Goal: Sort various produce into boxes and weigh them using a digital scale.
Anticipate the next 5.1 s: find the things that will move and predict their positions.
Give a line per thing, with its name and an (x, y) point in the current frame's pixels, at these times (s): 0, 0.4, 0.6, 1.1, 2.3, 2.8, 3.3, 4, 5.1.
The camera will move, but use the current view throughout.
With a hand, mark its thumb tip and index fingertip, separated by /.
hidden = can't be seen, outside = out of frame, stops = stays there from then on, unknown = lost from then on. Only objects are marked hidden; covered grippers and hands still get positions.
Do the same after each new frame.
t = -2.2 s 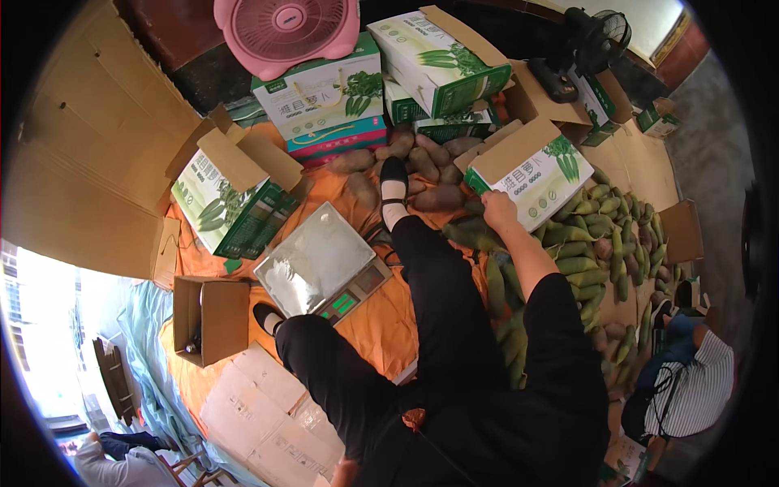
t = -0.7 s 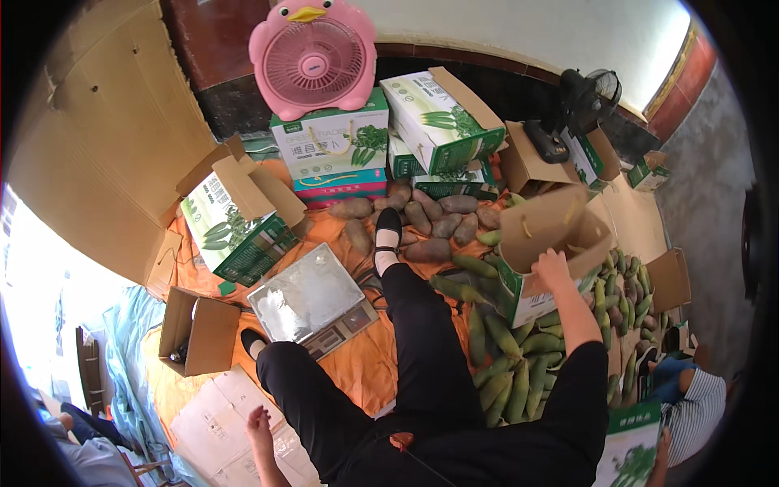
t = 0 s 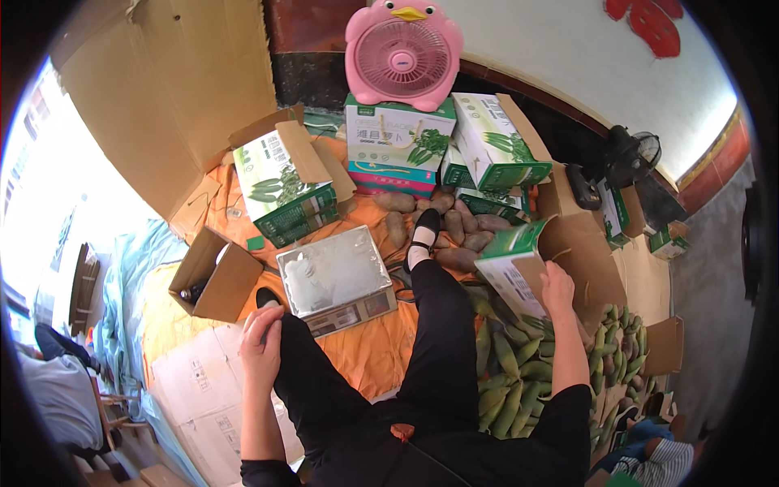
green and white carton with yellow handles: (550, 274) (433, 196) (367, 222) (333, 245) (331, 247) (327, 259) (319, 257) (334, 257) (329, 254)
green radish: hidden hidden hidden (505, 348) (505, 348) (505, 348) (505, 355) (510, 350) (336, 256)
left hand: (275, 322)/(280, 312) (306, 313)/(308, 297) (326, 320)/(329, 305) (321, 320)/(315, 298) (306, 299)/(306, 291) (303, 299)/(305, 289) (297, 299)/(297, 288) (315, 298)/(313, 292) (313, 302)/(316, 298)
right hand: (543, 277)/(546, 270) (427, 248)/(417, 242) (336, 269)/(332, 268) (320, 284)/(317, 279) (365, 276)/(367, 266) (507, 348)/(511, 343) (514, 383)/(519, 381) (526, 366)/(525, 370) (350, 248)/(349, 246)

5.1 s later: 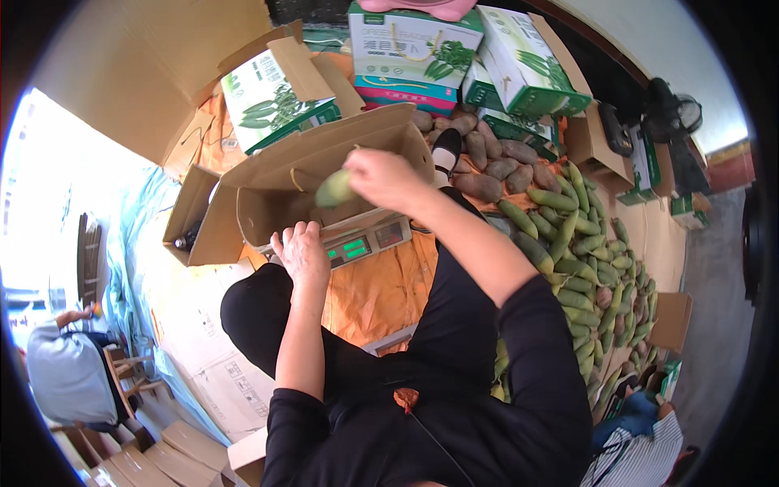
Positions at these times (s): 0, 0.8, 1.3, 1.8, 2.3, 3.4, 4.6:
green radish: (337, 187) (341, 210) stops
long green radish: (520, 324) (520, 324) (520, 324) (523, 318) (520, 296) (349, 169) (350, 191)
right hand: (354, 176)/(353, 173) (491, 182)/(487, 178) (470, 309)/(470, 306) (478, 334)/(477, 328) (517, 295)/(531, 286) (347, 179)/(355, 155) (381, 172)/(390, 166)

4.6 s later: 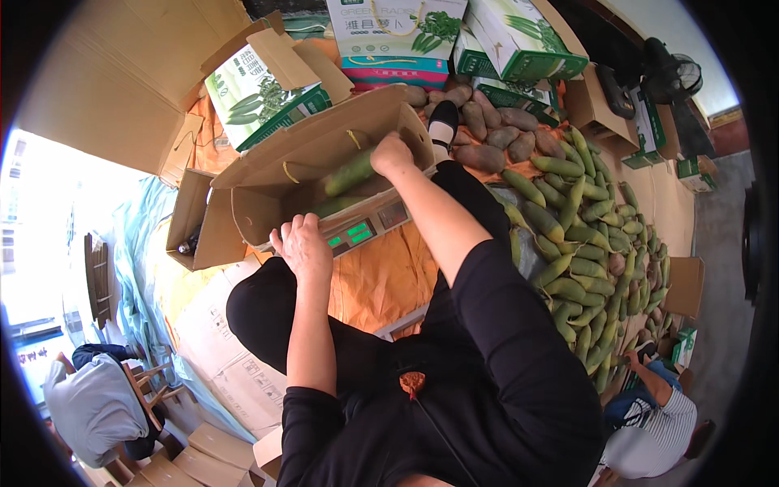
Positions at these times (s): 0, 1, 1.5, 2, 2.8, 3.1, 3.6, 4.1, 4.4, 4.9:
long green radish: (351, 173) (376, 167) stops
green radish with dark end: hidden (495, 315) (506, 321) (524, 269) (334, 172) (317, 180) stops
tapered green radish: hidden hidden hidden hidden hidden hidden (518, 319) (515, 307) (516, 308) (525, 196)
right hand: (382, 151)/(390, 144) (513, 297)/(523, 293) (509, 303)/(527, 297) (531, 268)/(546, 258) (343, 166)/(357, 147) (417, 148)/(418, 133) (525, 260)/(529, 259) (506, 328)/(523, 321) (506, 326)/(519, 322) (523, 231)/(534, 203)

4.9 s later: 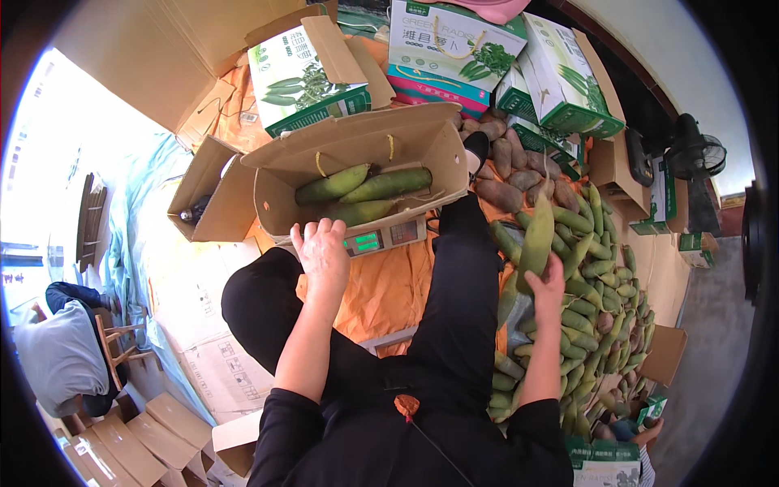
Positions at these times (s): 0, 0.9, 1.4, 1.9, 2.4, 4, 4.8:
tapered green radish: (536, 242) (388, 203) stops
slender green radish: (506, 298) (506, 298) (506, 298) (498, 295) (495, 296) (340, 201) (340, 201)
left hand: (332, 238)/(338, 230) (334, 233)/(337, 229) (333, 230)/(333, 220) (298, 252)/(291, 213) (300, 280)/(296, 227) (312, 264)/(308, 221) (299, 257)/(303, 215)
right hand: (527, 275)/(543, 251) (453, 170)/(455, 136) (507, 298)/(509, 293) (487, 317)/(497, 313) (486, 306)/(502, 302) (388, 232)/(381, 217) (503, 313)/(504, 313)

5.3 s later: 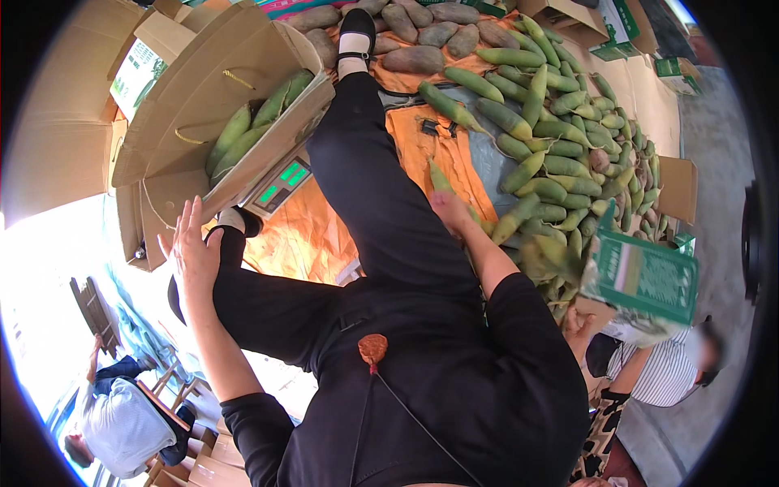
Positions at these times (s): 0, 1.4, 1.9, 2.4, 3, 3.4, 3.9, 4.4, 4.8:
long pale green radish: (443, 186) hidden (454, 127) outside (266, 102) stops
left hand: (213, 234)/(195, 196) (212, 233)/(197, 206) (220, 216)/(206, 192) (217, 220)/(203, 195) (215, 223)/(200, 197) (205, 219)/(188, 197) stops
right hand: (432, 207)/(432, 204) (441, 202)/(454, 189) (445, 153)/(455, 140) (287, 40)/outside (257, 154)/(247, 139) (271, 165)/(264, 151) (287, 194)/(279, 183) (329, 196)/(327, 192) (340, 211)/(328, 197)

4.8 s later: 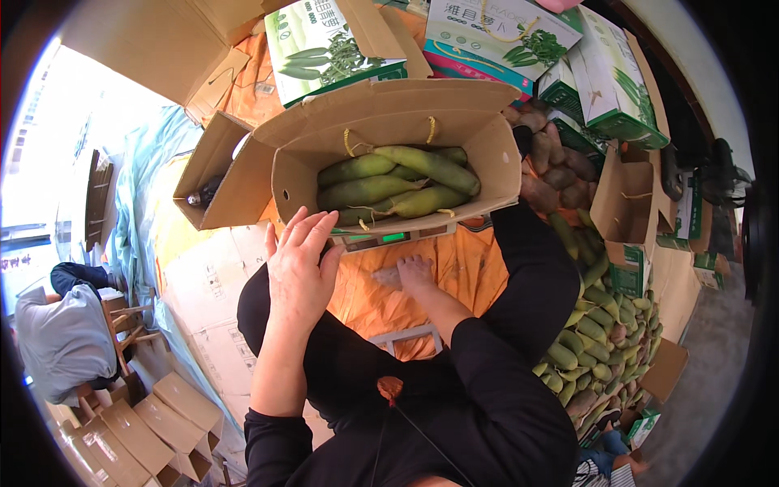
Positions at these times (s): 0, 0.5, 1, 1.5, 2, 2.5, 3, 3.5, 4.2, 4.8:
green and white carton with yellow handles: (392, 161) (392, 161) (392, 161) (392, 161) (392, 161) (392, 161) (397, 158) (402, 154) (255, 149) (221, 358)
pinkish-brown root vegetable: (392, 276) (385, 299) (397, 173) (408, 179) stops
left hand: (336, 247)/(333, 216) (326, 231)/(319, 203) (319, 223)/(313, 196) (319, 225)/(311, 198) (321, 222)/(313, 197) (287, 218)/(268, 183) (285, 186)/(279, 174) (291, 171)/(294, 163) (127, 218)/(141, 195) (184, 400)/(179, 394)
right hand: (407, 284)/(402, 265) (417, 325)/(403, 281) (427, 206)/(424, 155) (448, 159)/(448, 137) (535, 164)/(535, 155) (532, 158)/(530, 150) (514, 147)/(512, 142) (523, 135)/(517, 137) (519, 78)/(500, 76) (242, 333)/(258, 328)

